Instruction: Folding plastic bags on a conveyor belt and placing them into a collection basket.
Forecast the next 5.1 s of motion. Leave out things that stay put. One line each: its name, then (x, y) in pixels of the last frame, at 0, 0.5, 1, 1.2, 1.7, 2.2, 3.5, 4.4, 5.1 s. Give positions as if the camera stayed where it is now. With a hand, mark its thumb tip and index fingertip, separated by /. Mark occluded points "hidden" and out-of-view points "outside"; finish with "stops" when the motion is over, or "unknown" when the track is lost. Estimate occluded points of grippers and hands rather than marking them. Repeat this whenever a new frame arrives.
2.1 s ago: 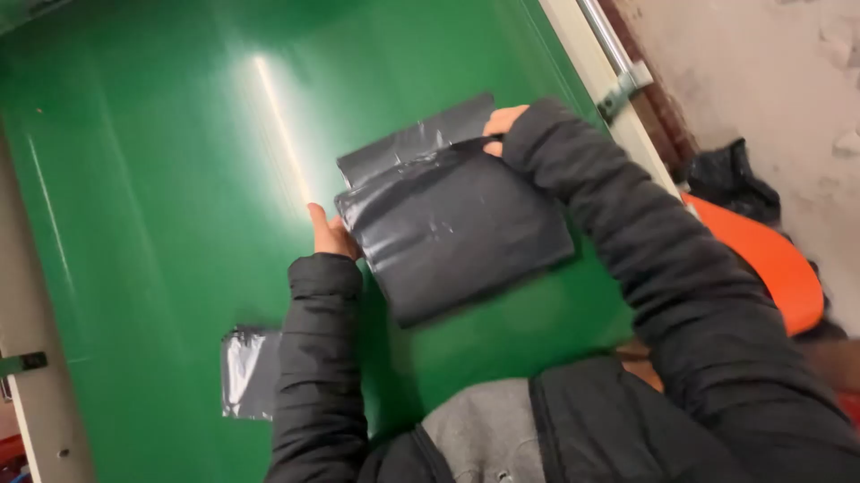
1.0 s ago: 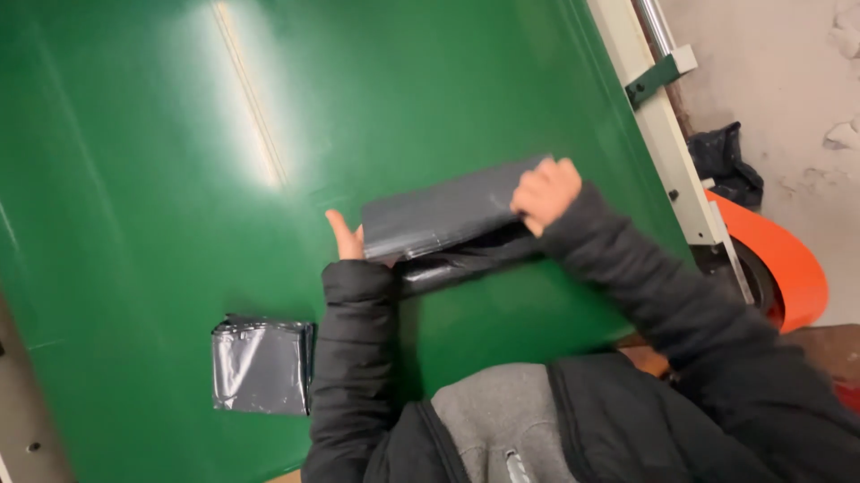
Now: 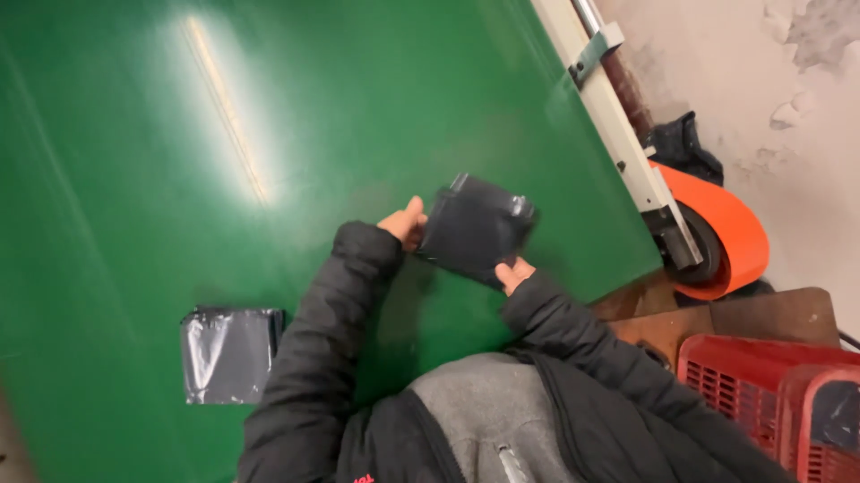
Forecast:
dark gray plastic bag: (476, 229) (496, 220) (274, 333) (261, 332) (275, 359) (511, 452) hidden hidden hidden
dark gray plastic bag: (231, 356) (231, 356) (240, 357) (243, 358) (253, 360) (514, 465) hidden hidden hidden
dark gray plastic bag: hidden hidden hidden hidden hidden hidden (123, 331) (123, 425) (206, 303)
left hand: (430, 211)/(431, 234) (461, 209)/(445, 206) (224, 358)/(207, 352) (215, 341)/(198, 346) (254, 339)/(242, 335) outside (394, 436)/(364, 417) outside (112, 256)/(103, 253)
right hand: (496, 269)/(484, 252) (519, 236)/(515, 231) (323, 322)/(314, 279) (290, 328)/(286, 288) (269, 363)/(245, 294) (563, 462)/(561, 433) (509, 418)/(519, 383) (341, 425)/(323, 420) (232, 212)/(226, 196)

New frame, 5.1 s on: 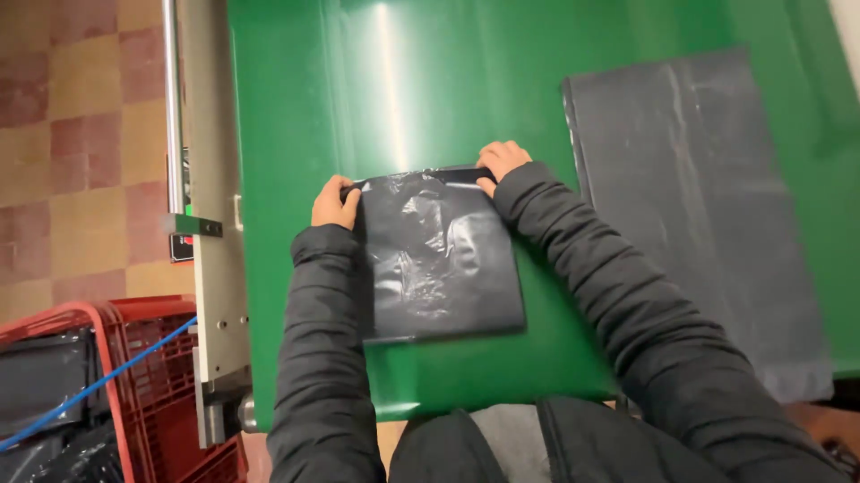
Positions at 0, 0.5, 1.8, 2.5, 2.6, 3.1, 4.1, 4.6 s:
dark gray plastic bag: (441, 255) (429, 249) (409, 327) (461, 322) stops
dark gray plastic bag: (692, 228) (692, 228) (692, 228) (692, 228) (692, 228) (691, 250) (648, 218) (661, 214)
left hand: (358, 190)/(350, 186) (423, 228)/(419, 216) (376, 357)/(363, 297) (432, 308)/(409, 304) (435, 309)/(409, 307) (618, 395)/(659, 376) (580, 159)/(566, 150) (607, 181)/(613, 183)
right hand: (479, 181)/(480, 165) (464, 177)/(462, 168) (454, 310)/(481, 266) (482, 330)/(484, 323) (481, 340)/(479, 339) (659, 392)/(652, 396) (735, 142)/(752, 111) (716, 150)/(719, 133)

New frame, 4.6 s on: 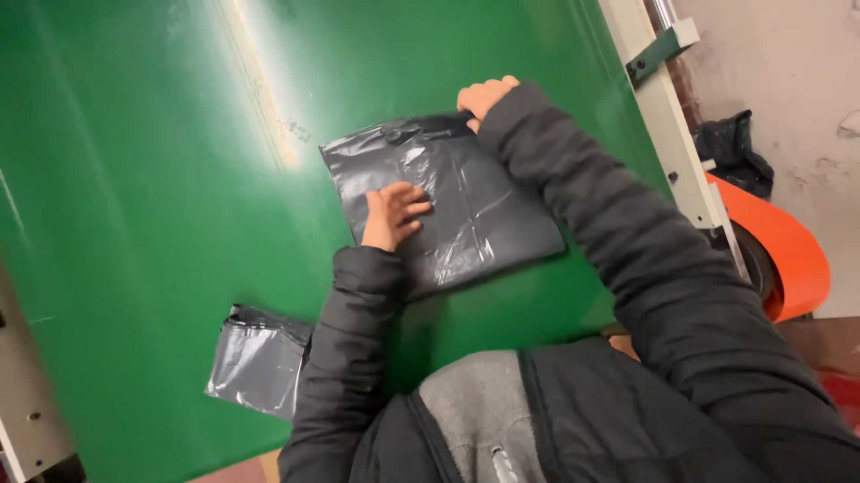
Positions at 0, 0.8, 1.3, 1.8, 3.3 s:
dark gray plastic bag: (259, 362) (259, 362) (259, 362) (259, 362) outside
dark gray plastic bag: (443, 201) (474, 272) (493, 254) (472, 304) outside
left hand: (363, 188)/(390, 180) (429, 312)/(423, 306) (453, 228)/(438, 236) (436, 308)/(425, 300) outside
right hand: (473, 130)/(471, 111) (478, 302)/(463, 280) (522, 264)/(512, 249) (508, 283)/(506, 261) outside/(509, 477)

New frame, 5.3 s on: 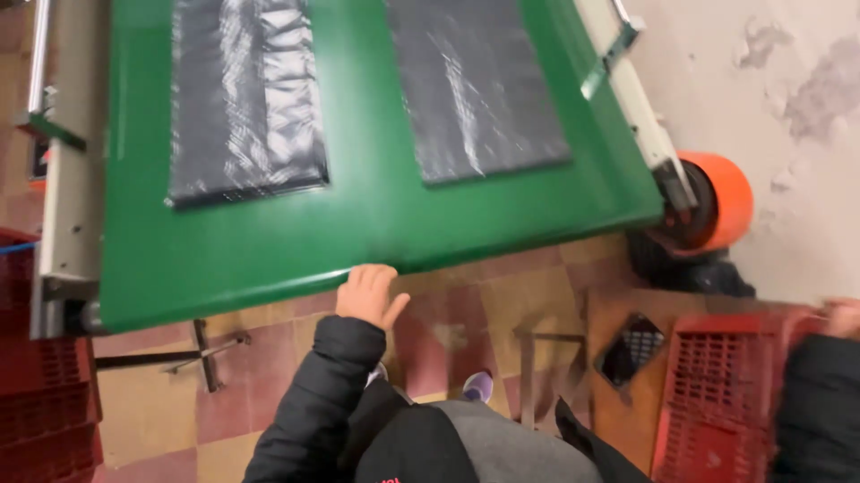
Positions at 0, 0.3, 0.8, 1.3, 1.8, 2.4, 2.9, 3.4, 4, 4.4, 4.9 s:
dark gray plastic bag: (246, 87) (231, 166) (209, 160) (247, 159) (291, 145) (267, 157) (264, 166) (318, 204) (310, 174) (319, 175) (319, 175)
dark gray plastic bag: (473, 74) (473, 74) (473, 74) (473, 74) (473, 74) (473, 74) (473, 74) (473, 74) (473, 74) (495, 61) outside
left hand: (405, 294)/(392, 269) (314, 296)/(284, 233) (253, 278)/(258, 261) (198, 200)/(200, 192) (222, 109)/(214, 111) (198, 142)/(253, 142) (220, 210)/(203, 178) (276, 190)/(285, 199) (322, 196)/(313, 160) (460, 244)/(482, 230) (457, 114)/(460, 117)

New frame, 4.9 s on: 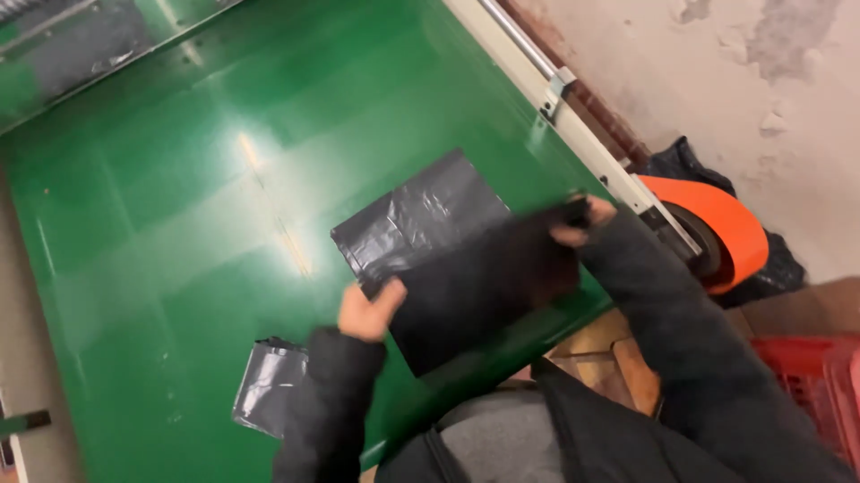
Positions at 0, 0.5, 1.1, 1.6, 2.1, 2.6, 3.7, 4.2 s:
dark gray plastic bag: (275, 386) (275, 386) (275, 386) (275, 386) (275, 386) (275, 386) (300, 389) outside
dark gray plastic bag: (457, 266) (449, 279) (448, 298) (454, 287) (502, 282) (535, 274) (348, 363) (499, 417)
left hand: (400, 287)/(404, 284) (363, 253)/(353, 252) (338, 298)/(384, 279) (433, 354)/(424, 347) (459, 269)/(470, 286) (478, 288)/(467, 284) (305, 364)/(285, 358) (542, 469)/(562, 461)
right hand: (553, 234)/(549, 214) (443, 194)/(433, 166) (481, 238)/(476, 234) (496, 306)/(485, 293) (520, 325)/(512, 316) (542, 299)/(540, 294) (331, 406)/(341, 345) outside/(617, 464)

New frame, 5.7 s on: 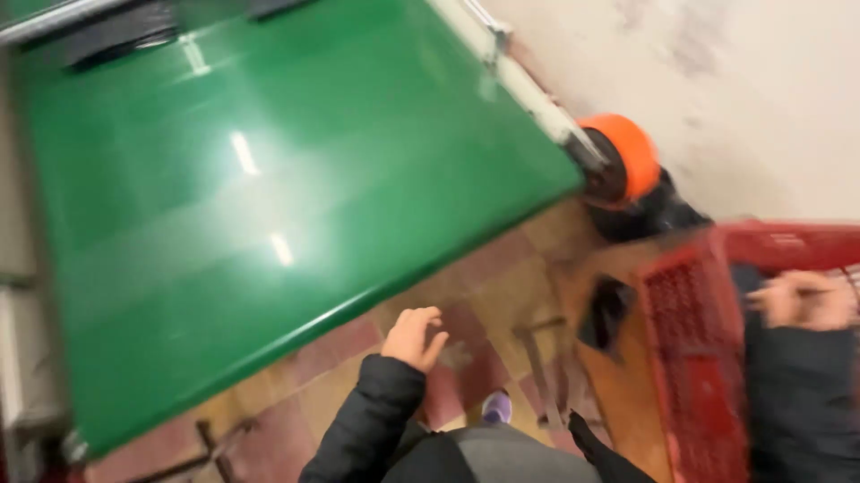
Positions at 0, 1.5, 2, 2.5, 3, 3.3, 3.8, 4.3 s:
dark gray plastic bag: (121, 34) (125, 259) (124, 250) (151, 252) (207, 229) (204, 222) (184, 264) (223, 275)
left hand: (442, 334)/(436, 313) (242, 382)/(213, 347) (208, 352)/(199, 339) (139, 344)/(138, 336) (167, 235)/(158, 237) (171, 226)/(153, 219) (129, 289)/(180, 272) (245, 279)/(224, 250)
right hand: (743, 288)/(758, 291) (280, 352)/(251, 312) (258, 316)/(249, 303) (310, 283)/(302, 277) (262, 191)/(261, 176) (264, 190)/(266, 184) (269, 257)/(257, 256) (215, 277)/(216, 250)

